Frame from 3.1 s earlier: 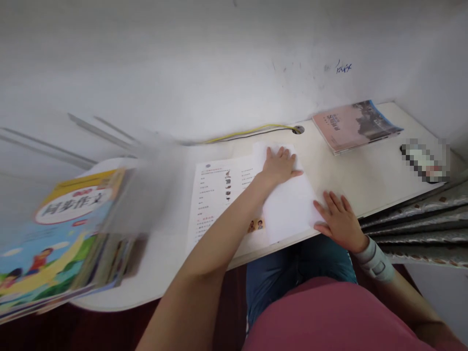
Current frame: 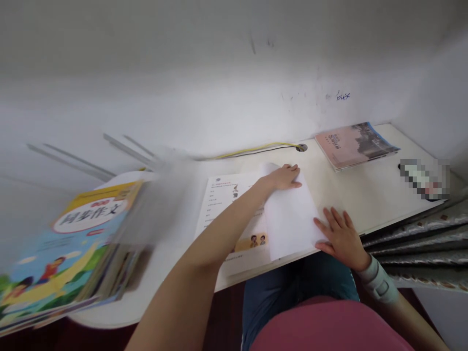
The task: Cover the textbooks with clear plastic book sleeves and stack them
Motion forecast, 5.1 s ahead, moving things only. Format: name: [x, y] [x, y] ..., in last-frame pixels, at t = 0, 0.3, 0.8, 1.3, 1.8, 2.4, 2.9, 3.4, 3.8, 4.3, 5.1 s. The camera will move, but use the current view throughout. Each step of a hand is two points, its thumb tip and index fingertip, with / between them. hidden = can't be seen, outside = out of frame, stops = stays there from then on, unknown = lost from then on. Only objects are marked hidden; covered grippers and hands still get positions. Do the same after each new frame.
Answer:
children's encyclopedia textbook with cartoon cover: [254, 219] [255, 219] [255, 217] [259, 213] [258, 213] [260, 213] [265, 211] [262, 212] [264, 213] [267, 212] [272, 212]
left hand: [301, 186]/[299, 172] [301, 185]/[303, 168] [311, 198]/[307, 173] [292, 231]/[282, 202] [296, 231]/[291, 206] [305, 228]/[296, 207] [253, 221]/[241, 204] [209, 237]/[202, 225] stops
right hand: [316, 244]/[314, 219] [316, 245]/[314, 219] [317, 244]/[316, 218] [332, 218]/[329, 201] unknown

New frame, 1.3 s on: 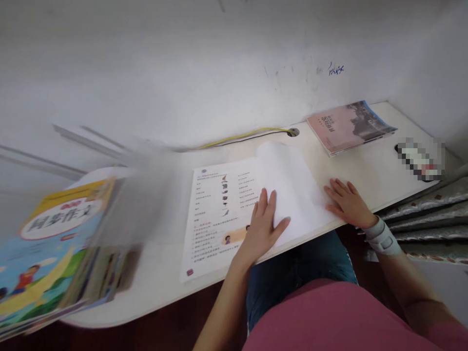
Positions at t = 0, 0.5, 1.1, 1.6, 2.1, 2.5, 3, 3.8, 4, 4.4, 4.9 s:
children's encyclopedia textbook with cartoon cover: [250, 205] [250, 204] [253, 205] [257, 202] [255, 203] [257, 204] [260, 202] [265, 203] [265, 200] [269, 202] [268, 196]
left hand: [287, 220]/[275, 192] [291, 220]/[285, 195] [301, 217]/[291, 196] [246, 213]/[231, 196] [200, 231]/[192, 220] [198, 231]/[193, 220] [195, 230]/[193, 220] [199, 229]/[193, 220] [199, 231]/[194, 219] [200, 233]/[197, 219] [210, 234]/[208, 222]

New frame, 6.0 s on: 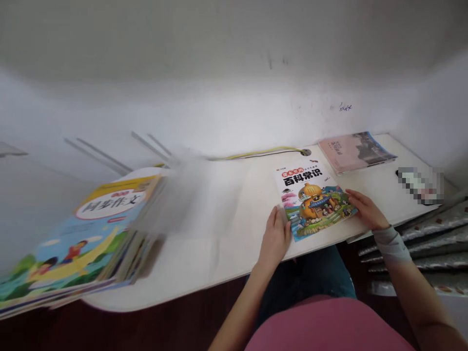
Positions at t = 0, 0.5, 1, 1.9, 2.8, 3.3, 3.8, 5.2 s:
children's encyclopedia textbook with cartoon cover: [312, 197] [310, 203] [312, 198] [301, 199] [310, 203] [309, 203] [305, 203] [301, 205]
clear plastic book sleeve: [304, 201] [302, 207] [294, 206] [291, 207] [293, 210] [293, 211] [291, 211] [289, 214]
left hand: [289, 222]/[284, 208] [295, 234]/[284, 216] [303, 232]/[290, 214] [261, 234]/[244, 214] [263, 233]/[248, 214] [260, 231]/[244, 213] [269, 234]/[255, 214] [290, 243]/[280, 221]
right hand: [348, 198]/[343, 192] [339, 205]/[341, 197] [321, 217]/[310, 198] [266, 245]/[263, 224] [272, 189]/[273, 173] [272, 192]/[275, 182] [270, 189]/[270, 178] [293, 217]/[287, 197]

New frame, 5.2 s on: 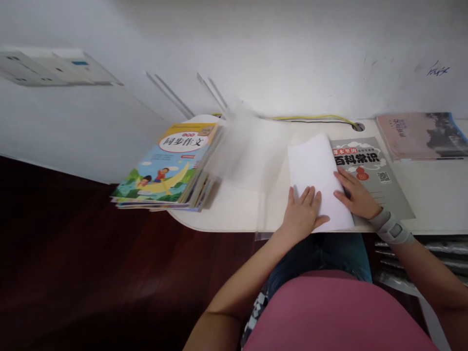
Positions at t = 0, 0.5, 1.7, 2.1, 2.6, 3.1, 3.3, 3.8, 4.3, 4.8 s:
children's encyclopedia textbook with cartoon cover: [345, 183] [344, 184] [337, 186] [338, 186] [336, 186] [335, 187] [333, 188] stops
clear plastic book sleeve: [331, 189] [330, 188] [324, 191] [325, 191] [324, 191] [323, 191] [321, 191] stops
left hand: [327, 216]/[319, 194] [292, 202]/[285, 184] [271, 196]/[261, 180] [260, 196]/[255, 181] [261, 197]/[257, 183] [253, 197]/[251, 184] [249, 199]/[248, 185] [249, 197]/[249, 187] [249, 198]/[246, 187] [249, 191]/[250, 186]
right hand: [335, 194]/[333, 172] [331, 198]/[327, 175] [322, 204]/[315, 180] [316, 161]/[316, 142] [311, 163]/[311, 146] [315, 203]/[317, 177] [311, 205]/[313, 181] [311, 172]/[315, 156] [308, 174]/[311, 158] [306, 237]/[311, 205]

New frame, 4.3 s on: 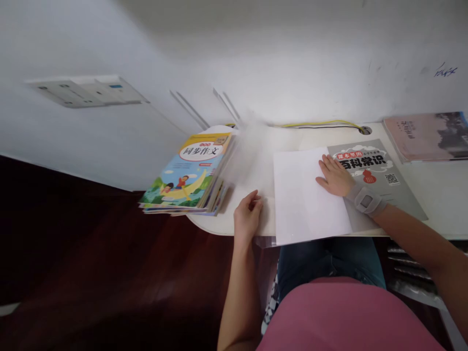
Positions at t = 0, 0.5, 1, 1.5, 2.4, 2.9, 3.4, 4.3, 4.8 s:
children's encyclopedia textbook with cartoon cover: [341, 190] [341, 192] [384, 180] [369, 183] [342, 195] [347, 194] [349, 195] [343, 193] [343, 190]
clear plastic book sleeve: [329, 195] [328, 196] [385, 176] [370, 180] [342, 191] [347, 192] [349, 194] [343, 192] [344, 189]
left hand: [261, 202]/[258, 192] [261, 195]/[261, 190] [348, 180]/[343, 152] [331, 193]/[324, 174] [298, 161]/[300, 156] [331, 167]/[323, 156] [343, 174]/[334, 164] [345, 173]/[339, 160] [322, 170]/[320, 161]
right hand: [316, 177]/[319, 161] [317, 240]/[320, 207] [382, 214]/[377, 199] [402, 200]/[420, 182] [377, 154]/[374, 153] [381, 158]/[379, 152] [361, 157]/[359, 153] [344, 165]/[345, 155] [352, 171]/[350, 160]

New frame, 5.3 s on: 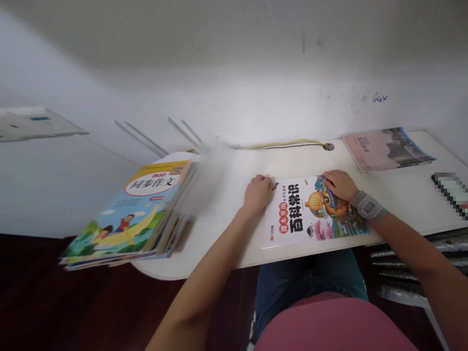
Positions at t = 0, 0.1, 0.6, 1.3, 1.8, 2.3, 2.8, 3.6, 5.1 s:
children's encyclopedia textbook with cartoon cover: [316, 208] [316, 207] [314, 208] [313, 206] [312, 203] [314, 207] [316, 208] [312, 209] [387, 145]
clear plastic book sleeve: [316, 207] [316, 206] [314, 205] [313, 206] [312, 203] [314, 207] [316, 208] [312, 209] [387, 145]
left hand: [272, 183]/[272, 185] [271, 182]/[272, 181] [275, 178]/[265, 165] [275, 180]/[271, 180] [274, 177]/[270, 178] [279, 181]/[282, 180] [287, 177]/[281, 182] [275, 203]/[268, 205] [367, 154]/[358, 147]
right hand: [325, 181]/[322, 177] [325, 180]/[323, 177] [325, 180]/[323, 173] [341, 172]/[340, 176] [349, 163]/[350, 174] [344, 170]/[345, 170] [333, 181]/[331, 173] [333, 180]/[329, 173] [382, 204]/[378, 198]

